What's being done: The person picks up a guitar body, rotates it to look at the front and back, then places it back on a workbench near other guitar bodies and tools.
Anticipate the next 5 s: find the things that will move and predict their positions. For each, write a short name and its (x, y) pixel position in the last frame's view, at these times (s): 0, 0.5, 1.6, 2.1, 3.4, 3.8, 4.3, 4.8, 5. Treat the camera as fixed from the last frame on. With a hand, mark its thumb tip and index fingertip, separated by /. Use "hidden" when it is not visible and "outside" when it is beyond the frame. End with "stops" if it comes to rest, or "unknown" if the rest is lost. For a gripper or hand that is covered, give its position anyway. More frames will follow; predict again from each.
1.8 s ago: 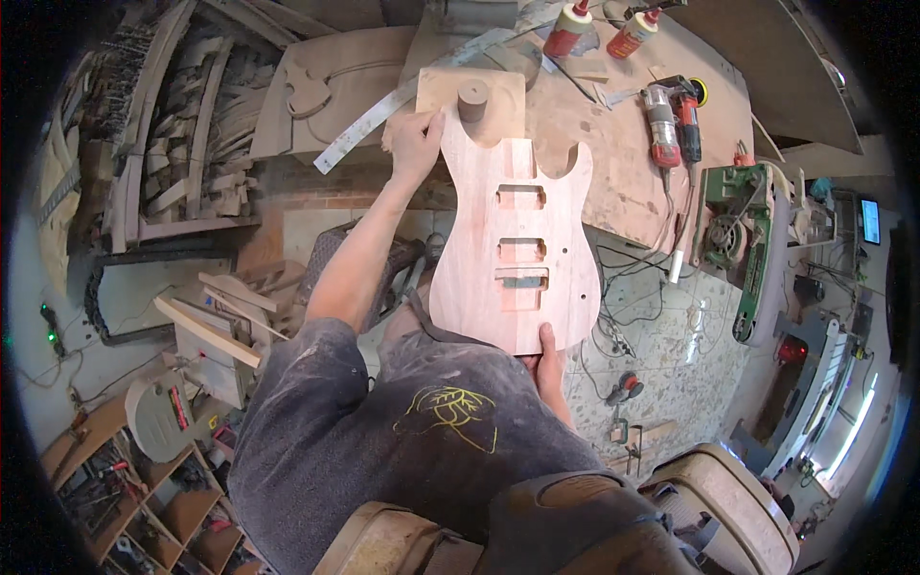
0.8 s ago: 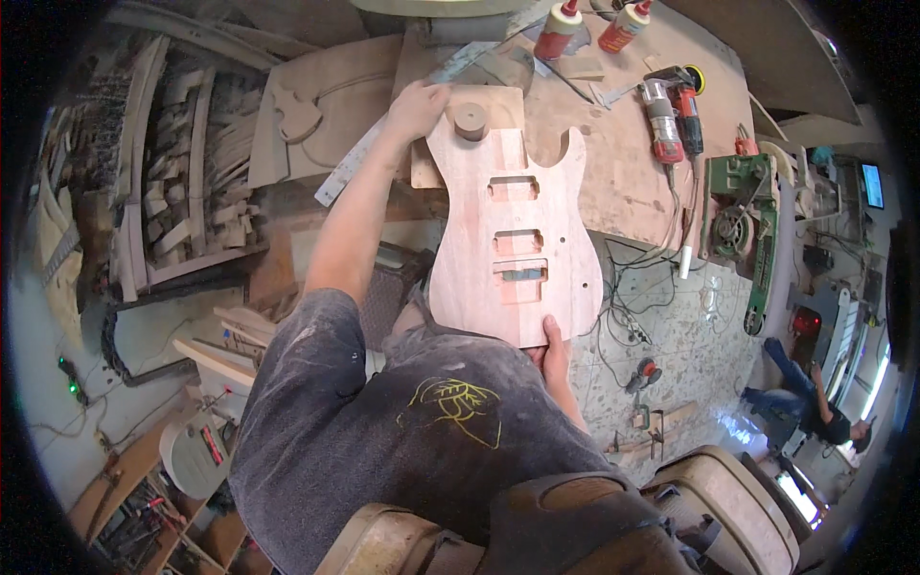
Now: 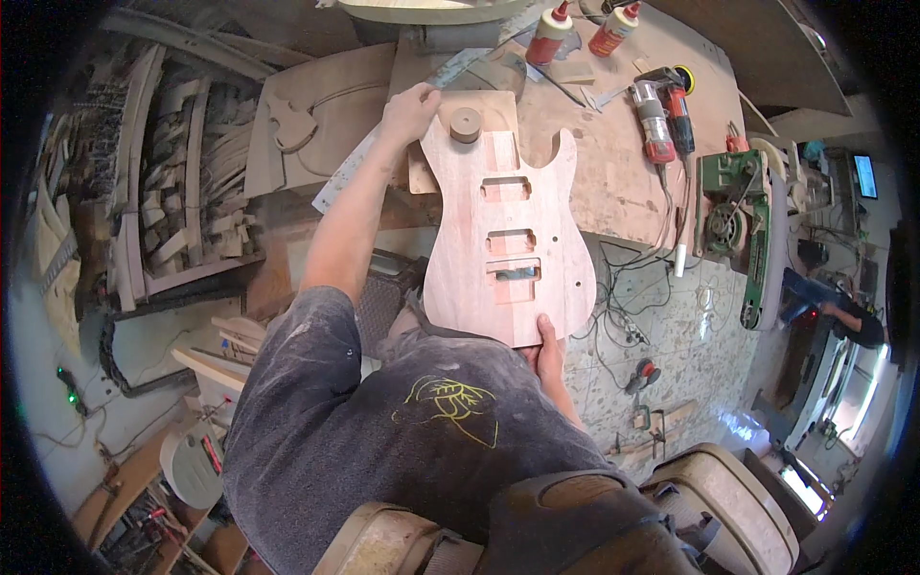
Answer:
left hand: (436, 93)/(432, 91) (438, 91)/(428, 96) (438, 101)/(426, 108) (440, 96)/(429, 105) (426, 92)/(426, 98) (428, 100)/(423, 111) (430, 94)/(430, 90) stops

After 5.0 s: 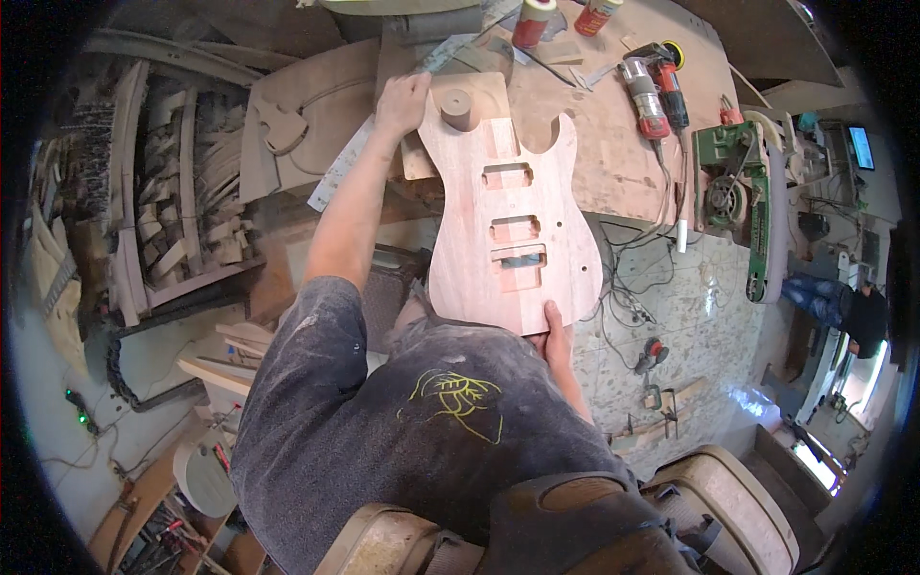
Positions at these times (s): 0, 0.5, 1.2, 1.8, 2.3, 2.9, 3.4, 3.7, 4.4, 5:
unfinished wooden guitar body: (513, 221) (514, 219) (510, 216) (508, 214) (510, 213) (511, 221) (540, 253) (569, 268) (585, 264) (582, 264)
left hand: (427, 77)/(426, 82) (431, 71)/(425, 80) (430, 67)/(424, 82) (444, 78)/(439, 81) (446, 82)/(440, 85) (438, 85)/(440, 95) (368, 119)/(441, 119) (422, 177)/(471, 131) (529, 185)/(490, 136) (455, 144)/(467, 141)
right hand: (551, 303)/(550, 295) (550, 300)/(549, 291) (547, 297)/(547, 287) (542, 295)/(547, 284) (543, 295)/(543, 287) (546, 302)/(546, 292) (572, 316)/(575, 298) (591, 309)/(594, 286) (614, 317)/(630, 287) (619, 319)/(628, 296)

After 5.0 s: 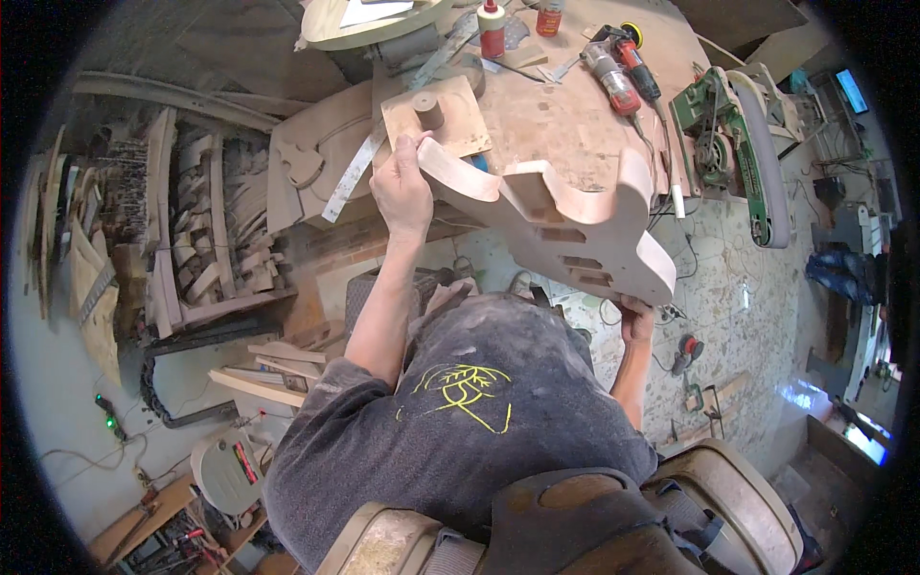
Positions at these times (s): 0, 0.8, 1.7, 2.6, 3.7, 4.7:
unfinished wooden guitar body: (565, 239) (500, 231) (502, 215) (492, 208) (466, 188) (469, 188)
left hand: (408, 139)/(424, 139) (373, 171)/(372, 173) (376, 202)/(370, 204) (366, 192)/(361, 192) (386, 167)/(383, 170) (386, 176)/(392, 177)
right hand: (627, 300)/(634, 275) (577, 254)/(578, 244) (580, 219)/(581, 211) (569, 216)/(571, 207) (536, 211)/(544, 208) (538, 208)/(546, 204)

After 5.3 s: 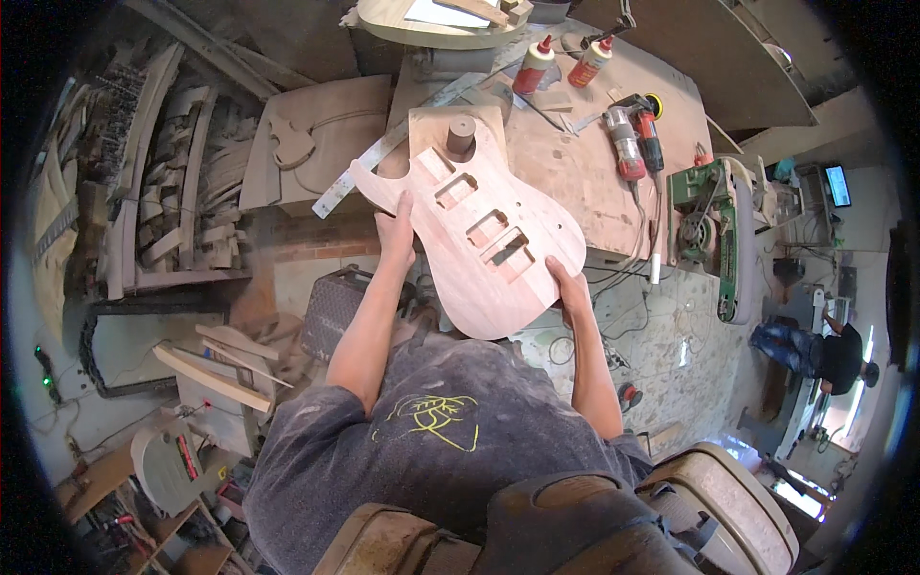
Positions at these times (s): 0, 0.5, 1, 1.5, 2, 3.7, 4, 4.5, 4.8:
unfinished wooden guitar body: (486, 227) (480, 211) (482, 208) (480, 208) (478, 209) (480, 244) (506, 234) (601, 328) (601, 360)
left hand: (406, 193)/(401, 195) (404, 177)/(399, 182) (404, 172)/(403, 169) (402, 173)/(400, 170) (402, 174)/(397, 175) (400, 227)/(401, 223) (428, 195)/(440, 177) (610, 280)/(610, 256) (628, 311)/(629, 289)
right hand: (549, 261)/(549, 257) (544, 246)/(543, 245) (545, 243)/(544, 241) (544, 242)/(544, 241) (542, 243)/(541, 242) (555, 259)/(552, 249) (557, 275)/(553, 259) (595, 369)/(604, 360) (586, 405)/(598, 402)

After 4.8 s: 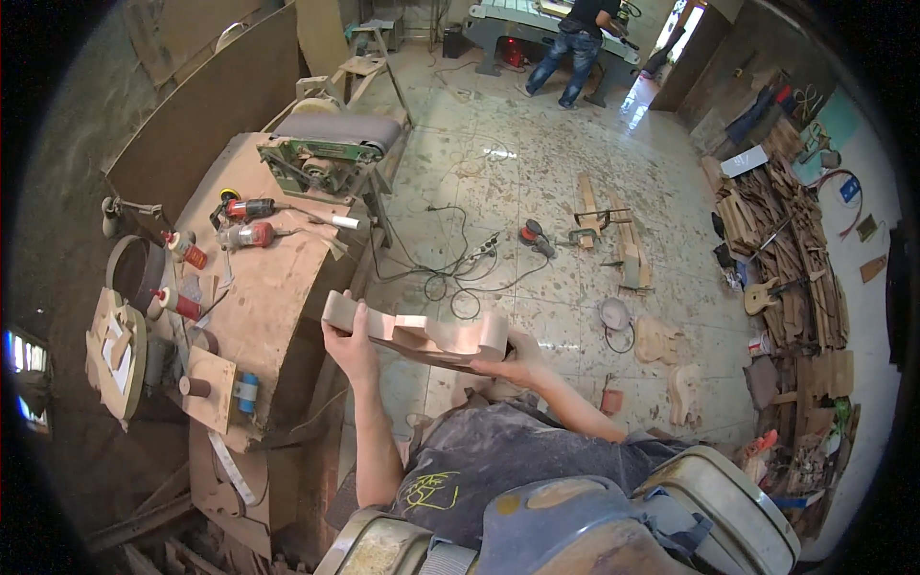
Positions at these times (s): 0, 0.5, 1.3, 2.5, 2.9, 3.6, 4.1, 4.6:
unfinished wooden guitar body: (420, 342) (465, 294) (525, 233) (522, 234) (525, 234) (528, 236) (498, 233) (467, 245)
left hand: (360, 305)/(341, 296) (375, 262)/(380, 264) (425, 207)/(433, 201) (457, 233)/(464, 272) (464, 228)/(468, 266) (445, 285)/(467, 280) (423, 262)/(436, 268) (379, 239)/(392, 250)
right hand: (476, 364)/(483, 338) (523, 315)/(524, 284) (574, 247)/(572, 231) (553, 200)/(542, 201) (555, 200)/(540, 207) (569, 195)/(550, 206) (565, 202)/(542, 211) (554, 229)/(539, 238)

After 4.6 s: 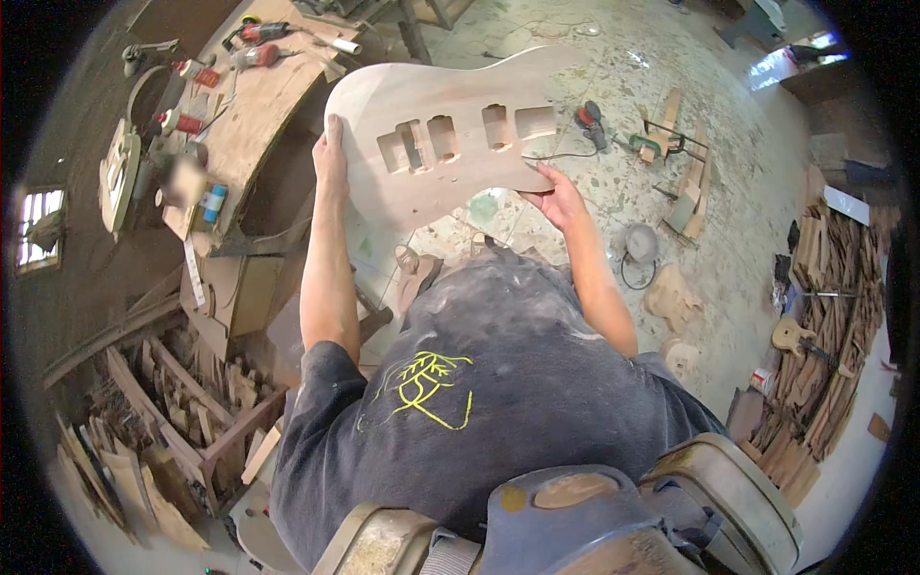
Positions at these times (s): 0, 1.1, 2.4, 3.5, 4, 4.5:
unfinished wooden guitar body: (436, 141) (522, 183) (668, 271) (743, 262) (743, 269) (748, 261)
left hand: (336, 116)/(356, 123) (455, 121)/(470, 138) (674, 202)/(672, 207) (760, 216)/(751, 229) (754, 239)/(756, 241) (781, 212)/(770, 221)
right hand: (547, 161)/(530, 160) (582, 252)/(581, 260) (619, 297)/(614, 326) (714, 315)/(700, 289) (709, 311)/(700, 295) (711, 306)/(705, 294)

